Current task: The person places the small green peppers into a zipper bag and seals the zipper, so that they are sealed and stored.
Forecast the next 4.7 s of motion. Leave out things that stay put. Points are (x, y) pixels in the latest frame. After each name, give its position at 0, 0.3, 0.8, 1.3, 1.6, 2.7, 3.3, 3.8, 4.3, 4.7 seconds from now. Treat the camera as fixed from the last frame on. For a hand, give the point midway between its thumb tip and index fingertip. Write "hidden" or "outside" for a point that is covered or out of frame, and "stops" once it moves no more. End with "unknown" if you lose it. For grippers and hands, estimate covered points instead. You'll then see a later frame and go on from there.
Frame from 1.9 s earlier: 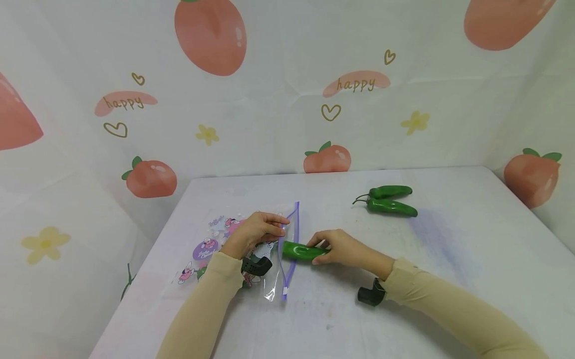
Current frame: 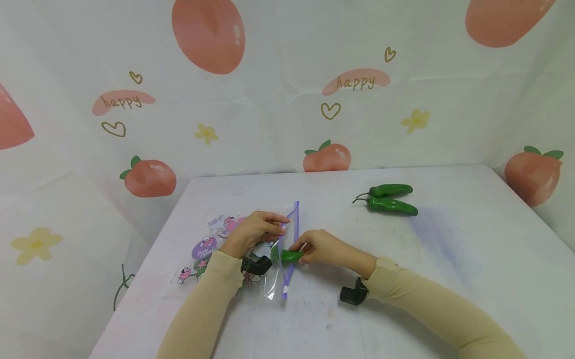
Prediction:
right hand: (293, 259) (290, 261) (288, 265) (286, 267) (286, 267) (312, 220) (350, 193) (372, 190) (386, 196) (390, 202)

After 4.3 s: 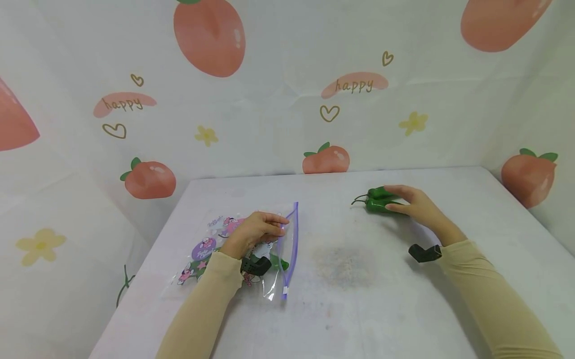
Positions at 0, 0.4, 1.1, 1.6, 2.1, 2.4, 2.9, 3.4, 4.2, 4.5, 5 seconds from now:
small green pepper: (388, 206) (388, 206) (389, 206) (389, 206) (391, 206) (390, 206) (389, 205) (383, 207) (374, 210) (370, 215) (362, 223)
right hand: (384, 198) (388, 204) (389, 207) (389, 207) (390, 208) (390, 207) (390, 206) (386, 208) (376, 213) (373, 217) (365, 225)

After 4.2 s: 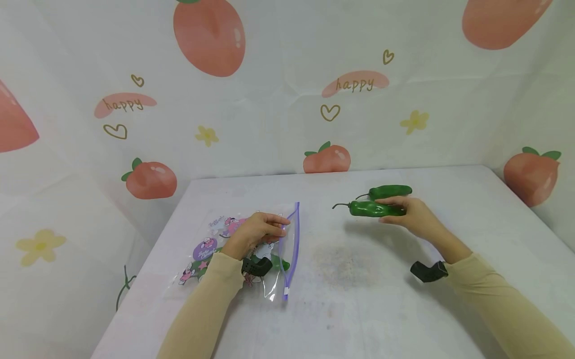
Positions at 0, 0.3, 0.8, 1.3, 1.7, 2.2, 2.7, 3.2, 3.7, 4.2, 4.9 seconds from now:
small green pepper: (375, 209) (371, 214) (363, 222) (349, 230) (340, 232) (332, 238) (325, 245) (318, 250) (314, 250) (310, 252) (301, 252)
right hand: (377, 212) (374, 216) (366, 224) (353, 232) (342, 233) (335, 241) (326, 247) (318, 252) (318, 253) (317, 254) (313, 256)

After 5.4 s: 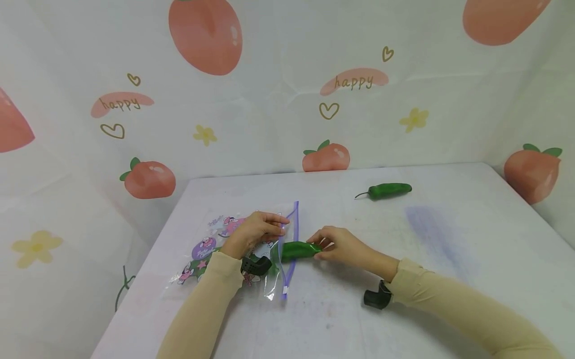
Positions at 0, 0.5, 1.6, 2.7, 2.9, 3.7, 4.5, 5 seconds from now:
small green pepper: (296, 250) (289, 253) (278, 256) (276, 261) stops
right hand: (309, 252) (304, 255) (290, 265) (289, 275) (289, 275) (300, 231) (341, 188) (363, 182)

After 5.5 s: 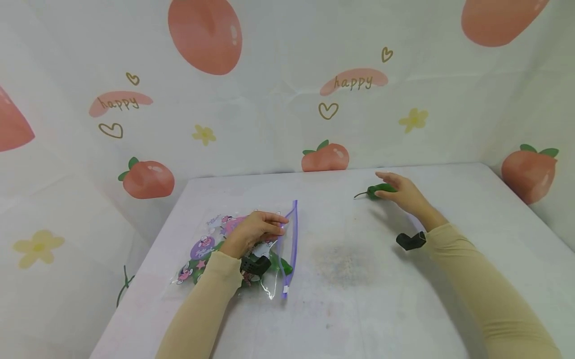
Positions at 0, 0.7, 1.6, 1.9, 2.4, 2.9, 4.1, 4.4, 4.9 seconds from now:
small green pepper: (387, 189) (387, 189) (384, 190) (381, 191) (380, 195) (383, 193) (377, 193) (376, 197) (367, 204)
right hand: (376, 183) (385, 186) (386, 189) (385, 191) (384, 194) (386, 193) (382, 193) (381, 196) (372, 205)

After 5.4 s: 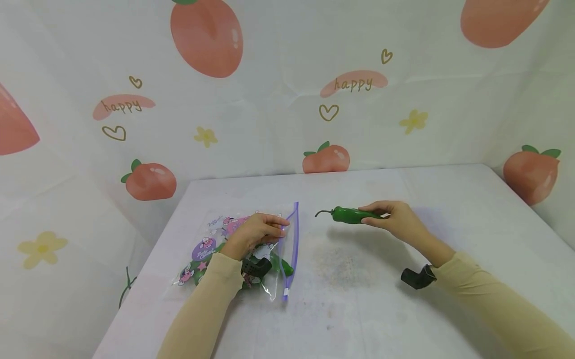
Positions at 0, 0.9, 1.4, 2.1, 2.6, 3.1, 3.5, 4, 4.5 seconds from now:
small green pepper: (356, 216) (335, 233) (326, 242) (316, 249) (307, 249) (298, 250) (291, 249) (284, 253) (282, 257)
right hand: (360, 217) (340, 235) (331, 243) (322, 249) (319, 254) (310, 255) (305, 255) (296, 261) (289, 266)

